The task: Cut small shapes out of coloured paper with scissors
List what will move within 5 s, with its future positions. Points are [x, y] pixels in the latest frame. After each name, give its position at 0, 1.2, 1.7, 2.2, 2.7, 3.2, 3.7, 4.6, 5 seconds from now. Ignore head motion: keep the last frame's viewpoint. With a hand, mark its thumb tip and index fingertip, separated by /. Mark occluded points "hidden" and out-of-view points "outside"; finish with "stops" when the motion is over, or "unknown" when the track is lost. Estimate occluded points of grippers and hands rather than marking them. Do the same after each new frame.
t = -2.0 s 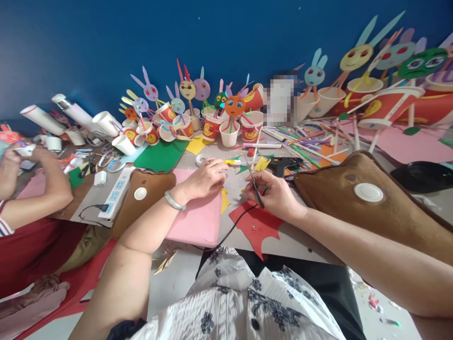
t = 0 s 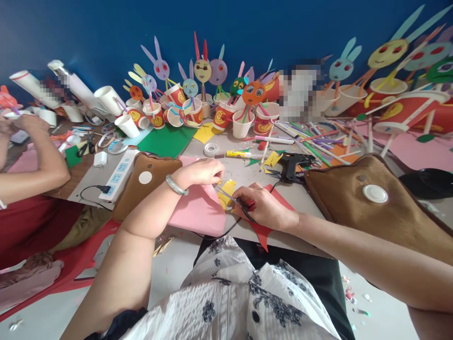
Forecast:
black-handled scissors: [236, 200] [248, 176] [228, 182] [243, 181] [268, 177] [279, 177] [278, 179] [273, 179] [272, 181]
yellow paper scrap: [226, 193] [227, 190] [223, 168] [223, 168] [226, 166] [234, 165] stops
left hand: [217, 178]/[217, 180] [211, 194]/[213, 193] [212, 174]/[213, 173] [212, 173]/[214, 174] [233, 170]/[233, 170] [257, 181]/[247, 180] [256, 176]/[253, 174] [222, 179]/[218, 182] [219, 187]/[219, 185]
right hand: [235, 205]/[234, 204] [242, 181]/[243, 174] [228, 188]/[224, 183] [237, 185]/[235, 180] [259, 182]/[260, 175] [257, 189]/[265, 174] [255, 189]/[264, 176] [255, 187]/[262, 177] [256, 189]/[261, 177]

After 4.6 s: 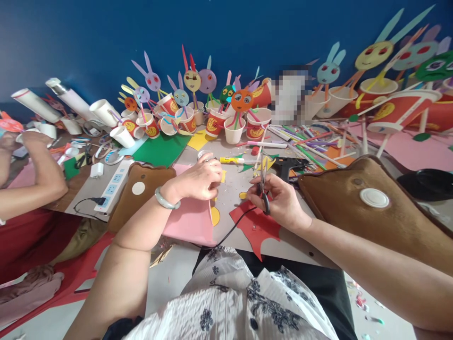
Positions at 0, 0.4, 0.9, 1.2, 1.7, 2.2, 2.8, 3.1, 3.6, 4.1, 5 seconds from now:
small yellow paper circle: hidden [228, 197] [228, 197] [228, 197] [228, 197] [228, 197] [228, 197] [227, 197] [226, 199] [226, 199] [241, 182]
left hand: [214, 187]/[210, 190] [212, 194]/[212, 193] [227, 197]/[220, 185] [236, 184]/[227, 184] [231, 183]/[232, 182] [223, 187]/[230, 189] [223, 191]/[229, 198] [222, 190]/[226, 198] [223, 192]/[227, 201] [221, 189]/[227, 197] [244, 182]/[237, 184]

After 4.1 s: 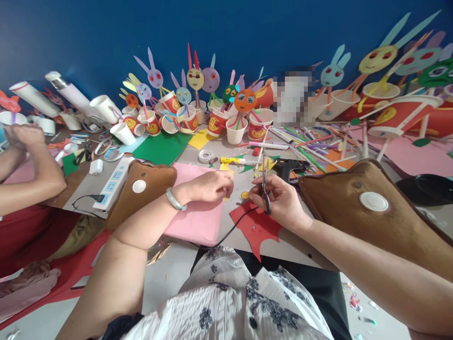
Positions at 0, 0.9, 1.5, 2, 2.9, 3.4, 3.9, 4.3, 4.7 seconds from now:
black-handled scissors: [265, 189] [267, 189] [254, 193] stops
small yellow paper circle: [226, 199] [242, 182] [238, 177] [238, 172] [239, 175] [238, 178] stops
left hand: [222, 188]/[227, 197] [245, 183]/[238, 184] [240, 178]/[233, 176] [239, 174]/[237, 174] [241, 176]/[239, 176] [243, 178]/[237, 181] [244, 180]/[239, 183] [244, 184]/[236, 188] [244, 183]/[235, 188]
right hand: [246, 194]/[254, 185] [250, 196]/[255, 185] [241, 203]/[247, 196] [241, 205]/[245, 195] stops

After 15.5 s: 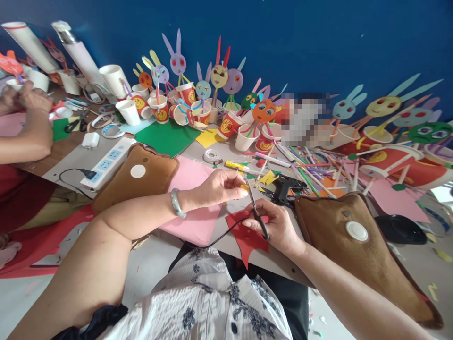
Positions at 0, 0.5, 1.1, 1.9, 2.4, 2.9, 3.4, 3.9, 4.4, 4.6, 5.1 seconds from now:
left hand: [249, 194]/[240, 193] [248, 192]/[238, 191] [247, 190]/[236, 189] [253, 184]/[241, 190] [249, 193]/[238, 193] [249, 193]/[236, 192] [247, 191]/[236, 191] [245, 190]/[236, 188] [244, 186]/[237, 187] [245, 176]/[238, 188] [249, 192]/[237, 191]

